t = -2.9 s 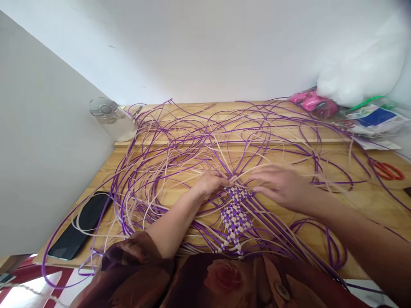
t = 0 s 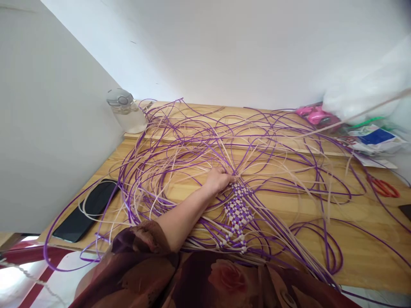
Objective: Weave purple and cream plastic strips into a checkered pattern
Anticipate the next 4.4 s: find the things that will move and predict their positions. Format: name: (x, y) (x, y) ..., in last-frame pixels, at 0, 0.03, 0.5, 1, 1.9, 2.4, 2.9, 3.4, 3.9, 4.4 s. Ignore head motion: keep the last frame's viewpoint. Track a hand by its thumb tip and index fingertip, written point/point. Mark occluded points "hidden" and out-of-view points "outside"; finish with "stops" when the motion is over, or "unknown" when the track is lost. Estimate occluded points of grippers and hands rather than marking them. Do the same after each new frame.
purple and cream checkered weave: (238, 212) (239, 213) (240, 215) (239, 213) (240, 212) (239, 214) (238, 218) (235, 219) stops
cream plastic strip: hidden hidden (243, 161) (245, 164) (249, 169) (251, 155) (240, 146) (231, 156) (235, 161) (230, 169)

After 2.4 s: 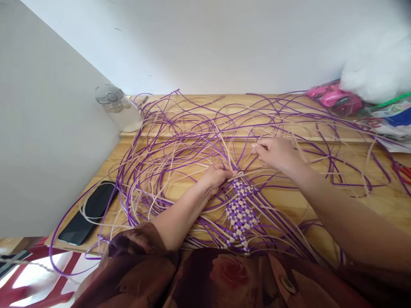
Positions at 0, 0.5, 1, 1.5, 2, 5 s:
purple and cream checkered weave: (241, 212) (240, 217) (237, 218) (234, 219) (236, 222) (243, 209)
cream plastic strip: (254, 147) (239, 138) (230, 150) (235, 155) (230, 165) (205, 121)
right hand: (246, 150)/(250, 158) (229, 185)/(226, 186) (229, 195)/(225, 189) (230, 194)/(228, 199) (232, 197)/(229, 201) (192, 85)/(196, 93)

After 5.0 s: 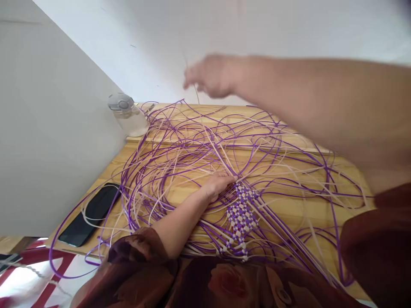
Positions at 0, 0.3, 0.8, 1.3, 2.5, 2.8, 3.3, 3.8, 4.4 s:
cream plastic strip: (209, 130) (218, 142) (218, 142) hidden hidden hidden hidden hidden hidden
purple plastic strip: hidden hidden hidden hidden hidden (242, 175) hidden hidden (254, 186)
left hand: (238, 178)/(237, 184) (239, 172)/(240, 181) (246, 189)/(241, 183) (245, 189)/(243, 183) (247, 189)/(241, 185) (249, 190)/(246, 189) (244, 181)/(237, 184) (246, 188)/(239, 184) (247, 192)/(241, 187)
right hand: (199, 99)/(202, 105) (238, 169)/(247, 172) (246, 183)/(245, 186) (250, 176)/(250, 182) (243, 177)/(243, 182) (242, 175)/(245, 174) unknown

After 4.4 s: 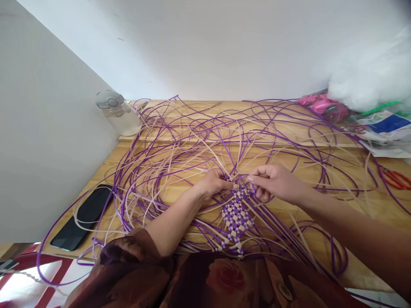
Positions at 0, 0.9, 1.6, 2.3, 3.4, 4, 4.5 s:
purple plastic strip: (250, 183) (242, 178) (240, 179) (236, 175) (234, 170) (241, 171) (245, 177)
left hand: (243, 190)/(237, 185) (245, 189)/(241, 181) (242, 186)/(236, 179) (241, 186)/(233, 179) (237, 186)/(231, 178) (239, 186)/(231, 177) (240, 184)/(230, 175)
right hand: (248, 178)/(251, 185) (238, 176)/(240, 180) (243, 182)/(234, 180) (237, 181)/(233, 180) (236, 175)/(235, 179) (239, 177)/(241, 180) (247, 174)/(254, 181)

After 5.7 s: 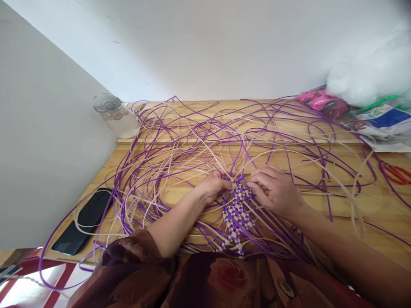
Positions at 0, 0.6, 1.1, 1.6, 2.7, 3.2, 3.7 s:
purple and cream checkered weave: (238, 215) (234, 214) (230, 214) stops
purple plastic strip: (245, 182) (253, 233) (253, 236) (252, 239) (280, 193) hidden hidden
left hand: (241, 188)/(238, 177) (240, 180)/(235, 180) (233, 179)/(228, 182) (233, 182)/(226, 182) (237, 182)/(229, 187) (235, 187)/(228, 186) (235, 184)/(225, 184)
right hand: (250, 184)/(250, 187) (242, 187)/(244, 196) (236, 190)/(241, 200) (237, 193)/(241, 202) (233, 182)/(234, 186) unknown

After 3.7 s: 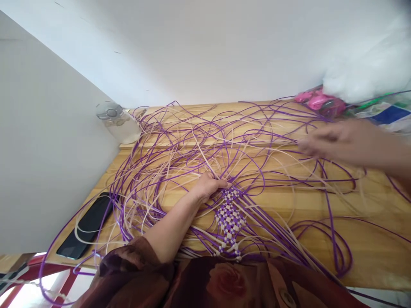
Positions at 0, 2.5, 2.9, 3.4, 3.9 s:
purple plastic strip: hidden hidden (222, 180) (220, 174) (234, 179)

